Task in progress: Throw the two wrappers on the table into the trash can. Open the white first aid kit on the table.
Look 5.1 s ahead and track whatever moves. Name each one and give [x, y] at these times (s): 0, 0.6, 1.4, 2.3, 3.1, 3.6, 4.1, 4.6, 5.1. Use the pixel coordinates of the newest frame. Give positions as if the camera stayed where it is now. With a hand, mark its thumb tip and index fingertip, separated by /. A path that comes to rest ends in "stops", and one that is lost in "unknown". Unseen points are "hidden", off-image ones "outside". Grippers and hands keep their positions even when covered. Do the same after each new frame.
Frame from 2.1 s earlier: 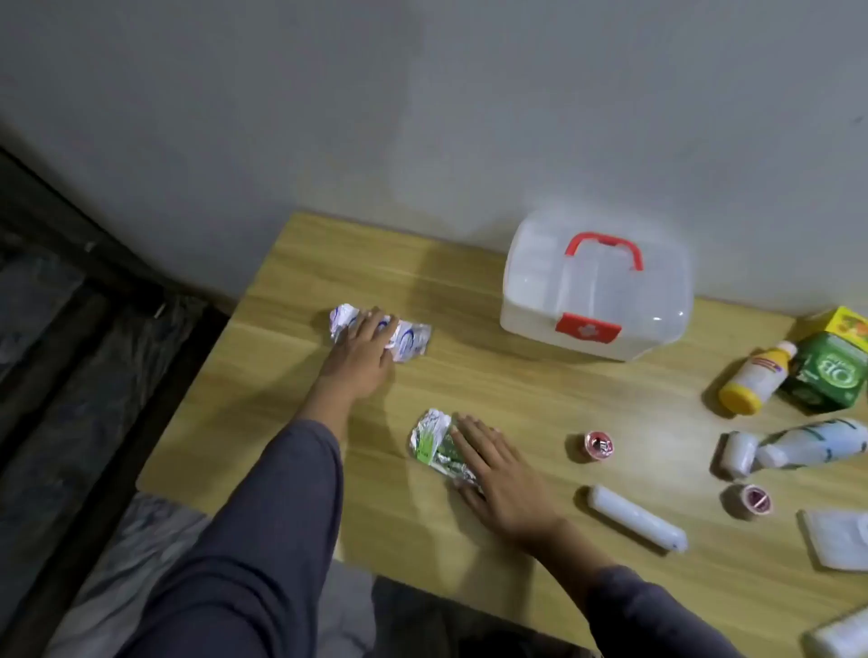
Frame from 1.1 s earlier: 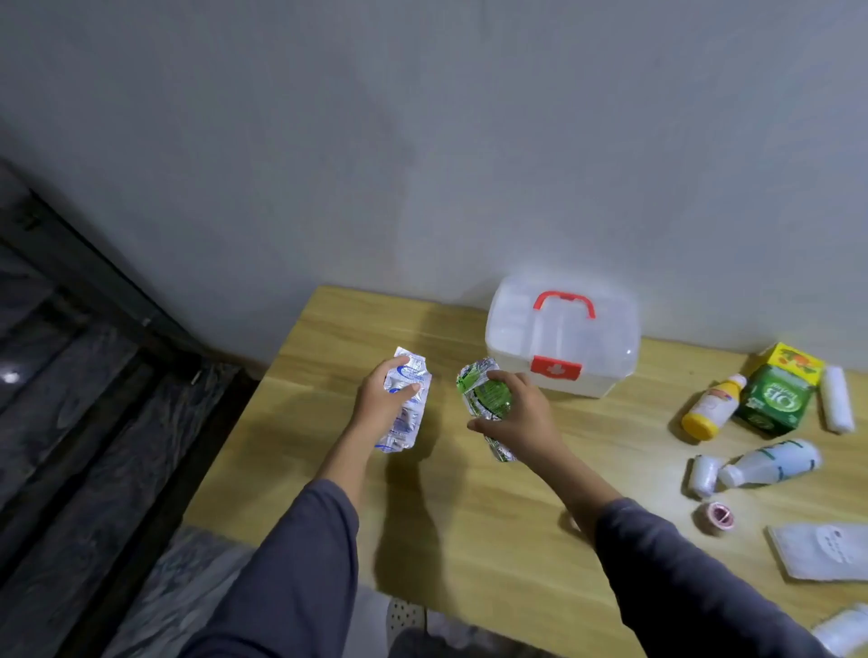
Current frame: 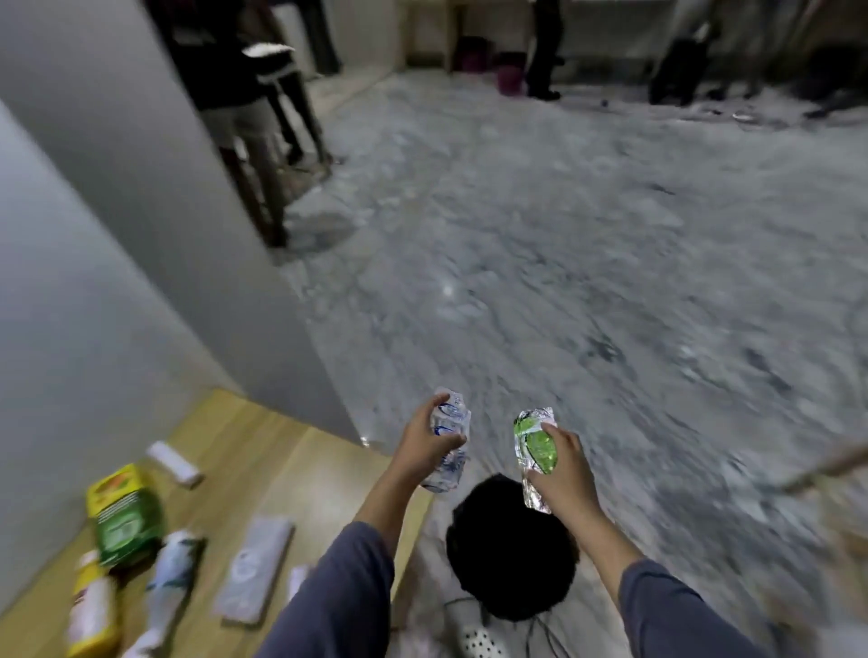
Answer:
white and blue foil wrapper: [448, 441] [503, 529] [534, 585] hidden hidden hidden hidden hidden hidden
green foil wrapper: [537, 454] [565, 530] hidden hidden hidden hidden hidden hidden hidden
left hand: [461, 446]/[448, 405] [513, 523]/[506, 495] [532, 548]/[515, 502] [263, 631]/[211, 574] outside outside outside outside outside
right hand: [528, 475]/[541, 428] [565, 539]/[570, 508] [556, 540]/[566, 506] [353, 590]/[345, 521] outside outside outside outside outside

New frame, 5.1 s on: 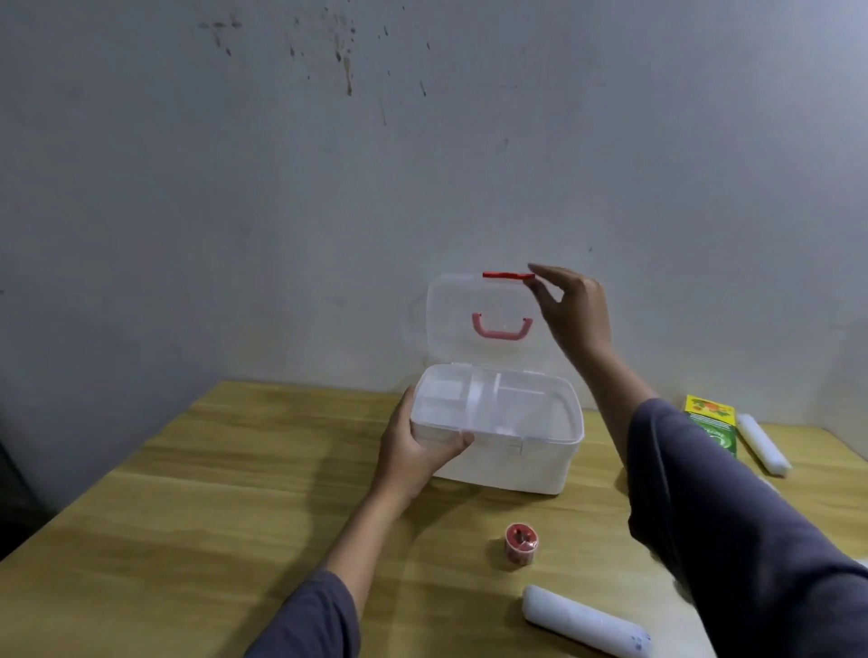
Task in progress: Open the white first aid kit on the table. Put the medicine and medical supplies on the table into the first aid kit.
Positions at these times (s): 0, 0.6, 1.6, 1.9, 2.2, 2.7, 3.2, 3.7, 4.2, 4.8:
green and yellow medicine box: [711, 422] [711, 422] [723, 416] [691, 398] [593, 390] [552, 399] [541, 412] [532, 412] [519, 419] [516, 424]
left hand: [475, 436]/[436, 383] [480, 441]/[432, 383] [495, 433]/[444, 379] [487, 439]/[442, 387] stops
right hand: [528, 281]/[530, 267] [565, 347]/[568, 334] [693, 428]/[732, 436] [686, 414]/[715, 405] [617, 411]/[622, 370] [557, 397]/[560, 367] [538, 413]/[538, 379] [523, 426]/[522, 389] [522, 439]/[526, 420] [520, 433]/[513, 413]

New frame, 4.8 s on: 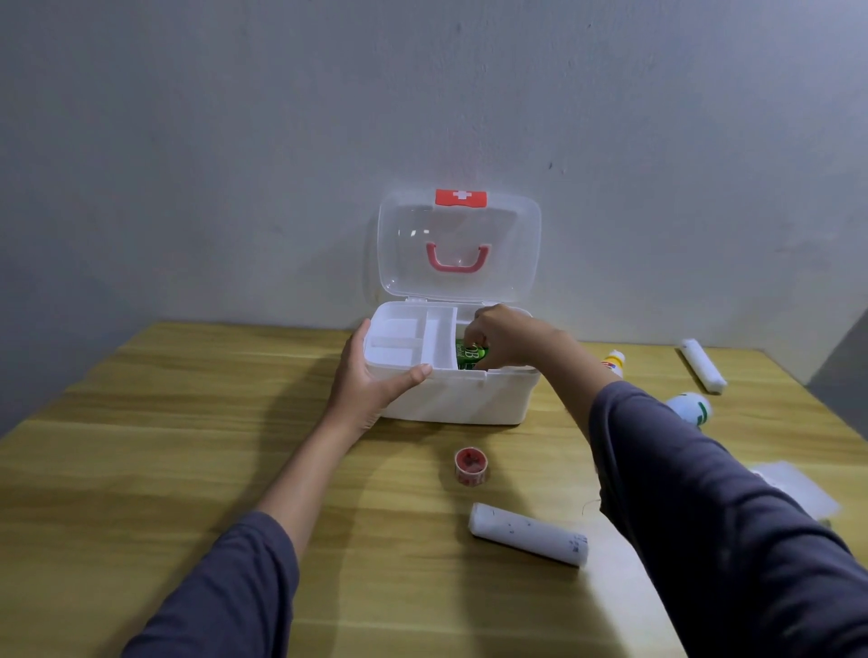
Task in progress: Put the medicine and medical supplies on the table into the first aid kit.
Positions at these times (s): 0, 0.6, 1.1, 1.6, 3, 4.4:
flat white gauze packet: [795, 491] [795, 491] [795, 491] [766, 520] [474, 342] [476, 346]
left hand: [431, 370]/[380, 314] [435, 367]/[379, 314] [439, 360]/[371, 323] [430, 363]/[374, 327] [435, 368]/[374, 331] [441, 364]/[403, 322]
right hand: [474, 364]/[468, 344] [473, 364]/[464, 347] [611, 397]/[602, 374] [697, 519]/[696, 450] [462, 363]/[460, 321] [495, 335]/[492, 315]

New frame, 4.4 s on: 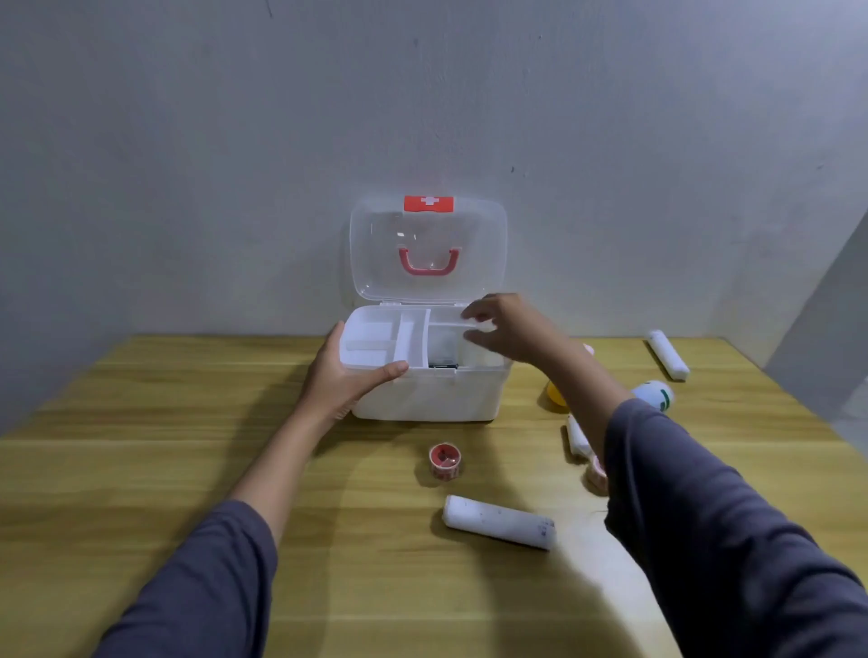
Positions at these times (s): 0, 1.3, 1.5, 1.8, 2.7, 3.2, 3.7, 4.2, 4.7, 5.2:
yellow bottle with white cap: [559, 391] [504, 305] [464, 327] [446, 347] stops
white bottle with green label: [651, 397] [651, 397] [651, 397] [651, 397] [625, 407] [603, 346] [486, 338] [473, 345] [483, 345] [483, 345]
long white bandage roll: [812, 610] [812, 610] [812, 610] [812, 610] [812, 610] [812, 610] [812, 610] [812, 610] [812, 610] [805, 589]
left hand: [412, 364]/[376, 325] [410, 364]/[372, 321] [412, 363]/[372, 322] [409, 364]/[365, 321] [410, 362]/[371, 323] [409, 361]/[367, 320] [410, 366]/[361, 320] [427, 363]/[375, 320] [425, 363]/[352, 323] [425, 362]/[351, 326]
right hand: [466, 334]/[463, 315] [480, 310]/[511, 283] [439, 346]/[462, 311] [429, 354]/[443, 342] [610, 433]/[595, 398] [588, 338]/[593, 321] [470, 336]/[486, 315] [460, 343]/[472, 327] [553, 375]/[559, 350] [693, 518]/[777, 505]

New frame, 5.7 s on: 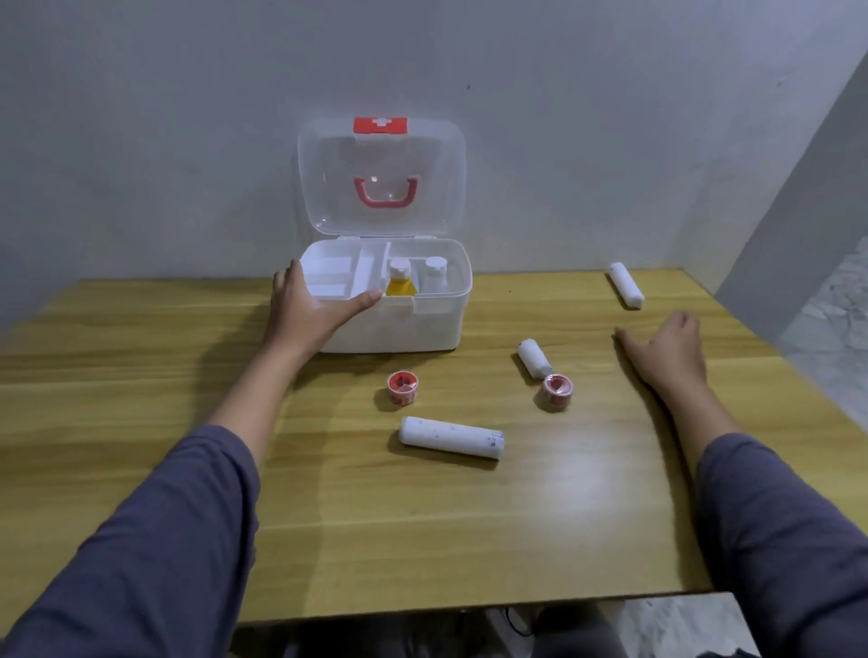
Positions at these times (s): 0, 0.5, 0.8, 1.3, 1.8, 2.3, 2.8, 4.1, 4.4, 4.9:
long white bandage roll: [625, 285] [614, 274] [572, 283] [546, 318] [481, 247] [460, 261] [458, 268] [463, 265] stops
left hand: [378, 293]/[317, 263] [375, 290]/[320, 264] [378, 289]/[325, 264] [383, 289]/[317, 254] [385, 290]/[319, 255] [384, 290]/[320, 254] [384, 290]/[323, 256] [383, 287]/[321, 251] [384, 289]/[321, 255] [383, 284]/[298, 256]
right hand: [618, 329]/[675, 318] [600, 281]/[618, 280] [575, 297]/[580, 287] [557, 336]/[554, 318] [487, 252]/[480, 240] [456, 269]/[448, 258] [458, 266]/[452, 260] [459, 280]/[440, 254] [457, 260]/[443, 236] [444, 378]/[447, 357]

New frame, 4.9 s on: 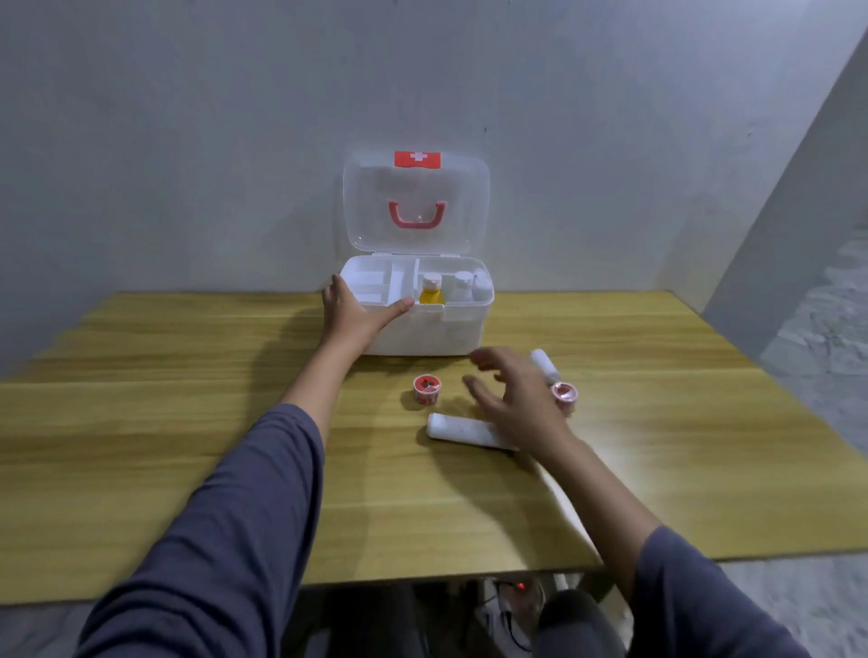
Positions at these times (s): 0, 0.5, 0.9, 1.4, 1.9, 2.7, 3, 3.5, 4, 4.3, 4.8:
long white bandage roll: [469, 430] [510, 370] [523, 352] [499, 261] [352, 269] [398, 252] [402, 274] [400, 280] stops
small red and white tape roll: [427, 389] [427, 389] [427, 389] [427, 389] [427, 389] [427, 389] [427, 389] [427, 389] [427, 389] [427, 389] [408, 384]
small red and white tape roll: [563, 397] [563, 397] hidden hidden hidden hidden hidden hidden hidden [538, 392] hidden
left hand: [411, 297]/[332, 271] [409, 297]/[332, 271] [409, 299]/[339, 272] [406, 304]/[347, 270] [401, 306]/[368, 284] [404, 306]/[362, 273] [401, 308]/[359, 274] [403, 307]/[361, 276] [402, 306]/[342, 276] stops
right hand: [467, 379]/[469, 361] [507, 376]/[507, 349] [528, 366]/[526, 351] [493, 272]/[495, 252] [354, 272]/[353, 273] [390, 244]/[401, 234] [399, 261]/[403, 255] [396, 270]/[395, 259] [537, 350]/[542, 338] [508, 384]/[519, 367] [402, 395]/[393, 369]

